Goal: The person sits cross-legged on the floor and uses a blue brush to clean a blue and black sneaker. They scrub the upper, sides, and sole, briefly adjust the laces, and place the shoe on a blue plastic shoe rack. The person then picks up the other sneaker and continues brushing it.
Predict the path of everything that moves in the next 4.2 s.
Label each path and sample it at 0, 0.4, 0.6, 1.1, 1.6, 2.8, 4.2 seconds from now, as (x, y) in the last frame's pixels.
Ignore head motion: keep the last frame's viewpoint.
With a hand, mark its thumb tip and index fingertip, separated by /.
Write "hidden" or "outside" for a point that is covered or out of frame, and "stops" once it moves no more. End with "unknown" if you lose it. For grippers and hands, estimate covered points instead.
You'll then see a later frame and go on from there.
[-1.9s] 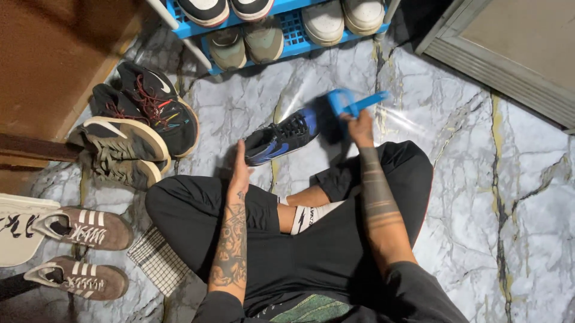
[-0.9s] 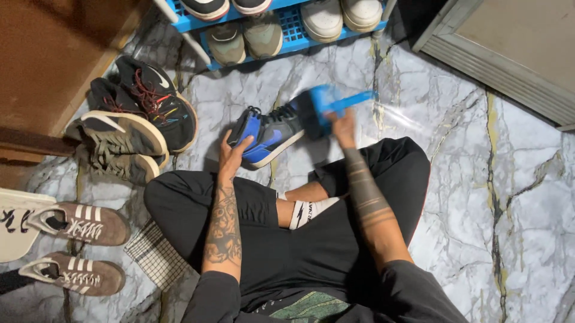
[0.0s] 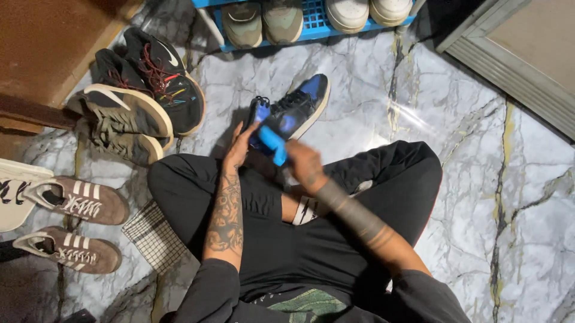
blue and black high-top sneaker: (292, 110) (292, 118) (297, 109) (297, 120) (295, 119) (290, 115) (309, 125)
blue brush with black bristles: (270, 144) (375, 90) (276, 141) (318, 108) (320, 111) (382, 94) (363, 100)
left hand: (260, 126)/(244, 123) (266, 126)/(247, 126) (268, 124)/(253, 126) (269, 126)/(262, 124) (269, 137)/(261, 135) (261, 134)/(257, 127) (310, 157)/(286, 118)
right hand: (292, 159)/(288, 148) (366, 110)/(369, 104) (298, 155)/(297, 141) (319, 118)/(326, 120) (315, 128)/(323, 133) (363, 109)/(370, 106) (357, 113)/(366, 113)

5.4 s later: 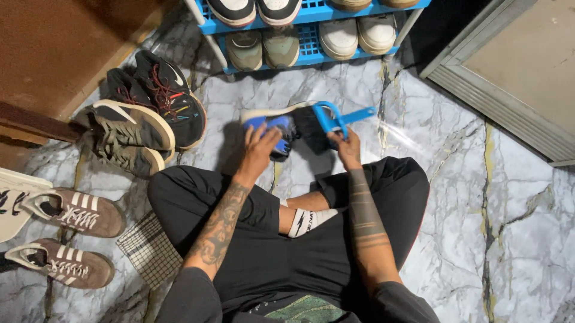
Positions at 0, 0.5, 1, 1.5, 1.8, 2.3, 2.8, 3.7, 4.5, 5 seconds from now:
blue and black high-top sneaker: (280, 127) (284, 138) (285, 149) (289, 138) (292, 146) (309, 137) (296, 139) (311, 138) (304, 134) (305, 133)
blue brush with black bristles: (327, 123) (346, 118) (342, 119) (278, 164) (341, 129) (395, 114) (381, 116) (400, 119) (297, 136) (282, 149)
left hand: (269, 152)/(279, 134) (285, 172)/(288, 147) (265, 151)/(253, 141) (260, 155)/(263, 147) (266, 154)/(266, 152) (275, 118)/(262, 112) (285, 105)/(271, 92) (281, 102)/(274, 92) (263, 163)/(260, 147) (271, 162)/(267, 145)
right hand: (332, 134)/(339, 137) (343, 130)/(352, 139) (339, 130)/(345, 134) (306, 172)/(298, 162) (346, 145)/(342, 143) (378, 125)/(387, 139) (365, 127)/(372, 137) (382, 128)/(386, 140) (309, 141)/(316, 147) (309, 159)/(311, 148)

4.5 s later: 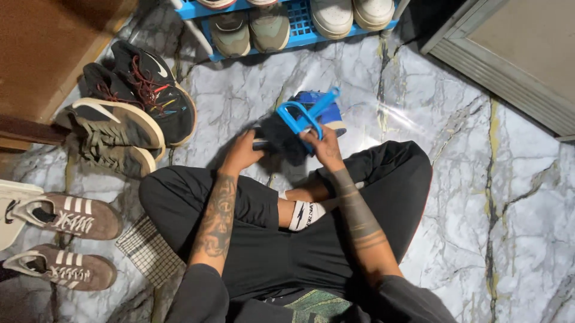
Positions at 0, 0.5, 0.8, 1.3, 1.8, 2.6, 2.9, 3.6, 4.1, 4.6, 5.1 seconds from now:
blue and black high-top sneaker: (304, 121) (304, 120) (304, 122) (298, 128) (311, 126) (313, 122) (319, 120) (315, 118) (306, 114) (303, 119) (297, 117)
blue brush with black bristles: (296, 124) (282, 138) (371, 92) (320, 97) (306, 107) (390, 106) (272, 147) (293, 131) (386, 108) (361, 112) (351, 105)
left hand: (263, 154)/(258, 137) (270, 153)/(266, 135) (270, 154)/(268, 129) (270, 153)/(269, 127) (271, 154)/(270, 131) (277, 152)/(270, 133) (268, 152)/(261, 139) (269, 143)/(268, 133) (255, 136)/(258, 126) (288, 165)/(276, 129) (301, 167)/(281, 132)
right hand: (309, 128)/(316, 134) (310, 147)/(312, 136) (365, 106)/(367, 106) (321, 111)/(324, 106) (314, 126)/(319, 116) (375, 125)/(382, 119) (285, 162)/(287, 146) (304, 150)/(307, 138) (373, 120)/(380, 126) (344, 121)/(355, 130) (335, 122)/(344, 129)

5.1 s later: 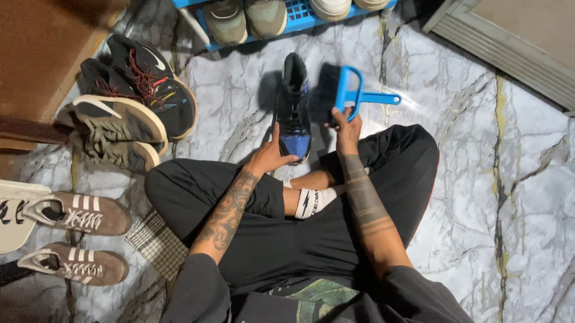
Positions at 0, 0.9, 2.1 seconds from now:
blue and black high-top sneaker: (292, 109) (290, 115) (283, 127)
blue brush with black bristles: (347, 94) (331, 102) (332, 93)
left hand: (299, 160)/(278, 126) (291, 90)/(267, 68) (292, 113)/(281, 93)
right hand: (331, 113)/(340, 119) (320, 119)/(330, 121) (327, 110)/(334, 115)

